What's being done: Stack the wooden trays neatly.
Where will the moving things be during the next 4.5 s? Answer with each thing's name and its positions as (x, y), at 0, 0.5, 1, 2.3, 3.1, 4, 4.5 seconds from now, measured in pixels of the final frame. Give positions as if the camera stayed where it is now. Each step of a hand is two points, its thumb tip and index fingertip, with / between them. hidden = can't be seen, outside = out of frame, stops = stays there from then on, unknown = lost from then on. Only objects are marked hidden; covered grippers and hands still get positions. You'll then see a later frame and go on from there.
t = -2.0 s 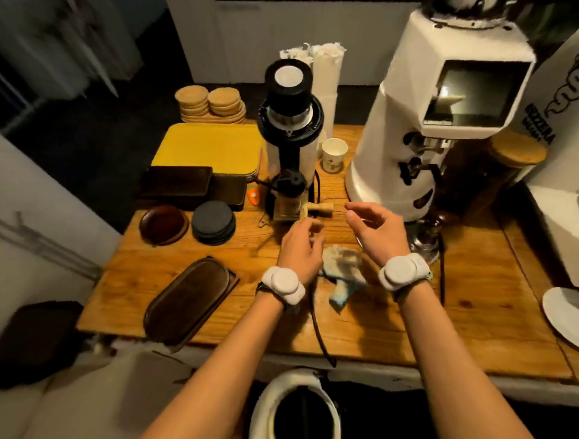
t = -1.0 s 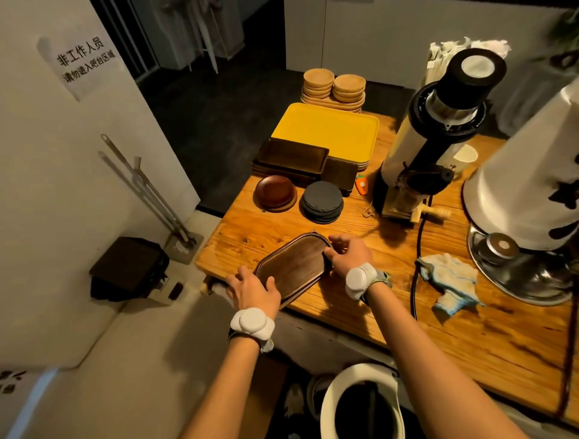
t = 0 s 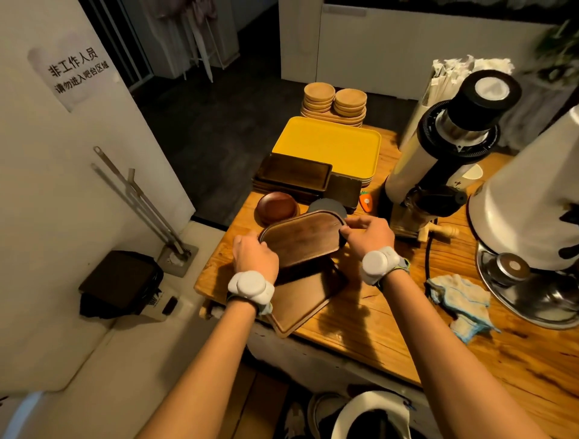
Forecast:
oval dark wooden tray: (302, 238) (296, 172) (297, 166) (298, 168) (298, 168) hidden hidden
rectangular wooden tray: (303, 294) (303, 294) (303, 294) (300, 292) (298, 257) (300, 163) (300, 164)
left hand: (262, 242)/(257, 232) (269, 167)/(260, 154) (277, 161)/(266, 149) (281, 306)/(256, 292) (274, 260)/(250, 249) (279, 150)/(266, 141) (277, 152)/(268, 146)
right hand: (343, 225)/(345, 220) (327, 177)/(335, 175) (322, 172)/(329, 171) (333, 261)/(336, 256) (336, 240)/(340, 233) (325, 166)/(336, 164) (336, 172)/(343, 169)

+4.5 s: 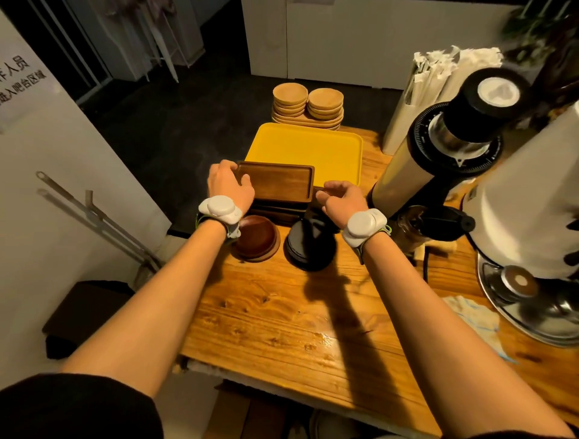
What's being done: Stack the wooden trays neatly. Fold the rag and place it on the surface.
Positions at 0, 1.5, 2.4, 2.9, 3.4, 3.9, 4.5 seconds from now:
beige rag with blue stripes: (478, 321) (460, 330) (388, 339) (384, 292) (360, 361) (337, 330) (322, 317)
left hand: (246, 174)/(235, 166) (467, 330)/(467, 310) (399, 345)/(395, 323) (395, 284)/(387, 269) (369, 364)/(364, 340) (341, 328)/(339, 311) (326, 318)/(324, 303)
right hand: (318, 193)/(324, 187) (490, 360)/(487, 323) (404, 363)/(405, 320) (400, 295)/(397, 270) (374, 379)/(369, 347) (347, 341)/(343, 318) (329, 327)/(325, 307)

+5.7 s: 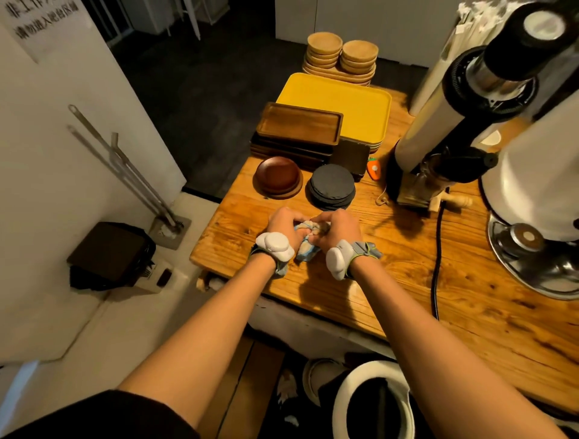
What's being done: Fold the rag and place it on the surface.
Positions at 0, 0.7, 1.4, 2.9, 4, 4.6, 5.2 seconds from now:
beige rag with blue stripes: (309, 237) (268, 246) (245, 247) (308, 263) (410, 292) (423, 280) (463, 231)
left hand: (308, 228)/(310, 219) (267, 237)/(268, 230) (247, 237)/(248, 229) (306, 254)/(308, 250) (404, 267)/(393, 285) (446, 239)/(433, 240) (478, 190)/(484, 181)
right hand: (311, 236)/(312, 221) (273, 242)/(273, 231) (253, 242)/(254, 229) (306, 266)/(315, 252) (425, 279)/(429, 277) (453, 270)/(442, 285) (465, 259)/(438, 258)

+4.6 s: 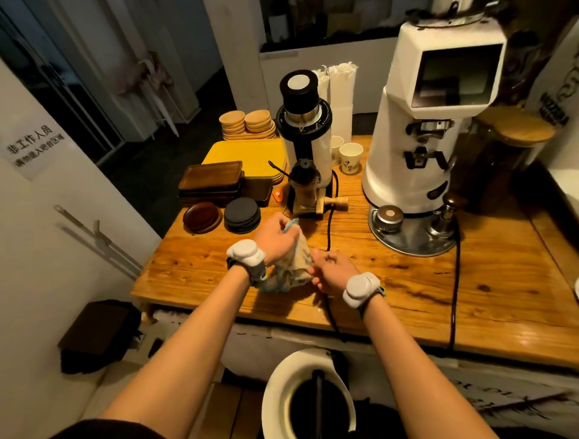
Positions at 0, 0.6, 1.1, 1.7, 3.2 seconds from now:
beige rag with blue stripes: (291, 262) (293, 214) (295, 240) (302, 245) (295, 264)
left hand: (296, 226)/(288, 229) (274, 183)/(277, 177) (248, 209)/(244, 204) (273, 229)/(264, 237) (282, 259)/(271, 248)
right hand: (313, 249)/(310, 263) (313, 237)/(301, 243) (339, 218)/(336, 223) (332, 232)/(334, 230) (313, 263)/(310, 266)

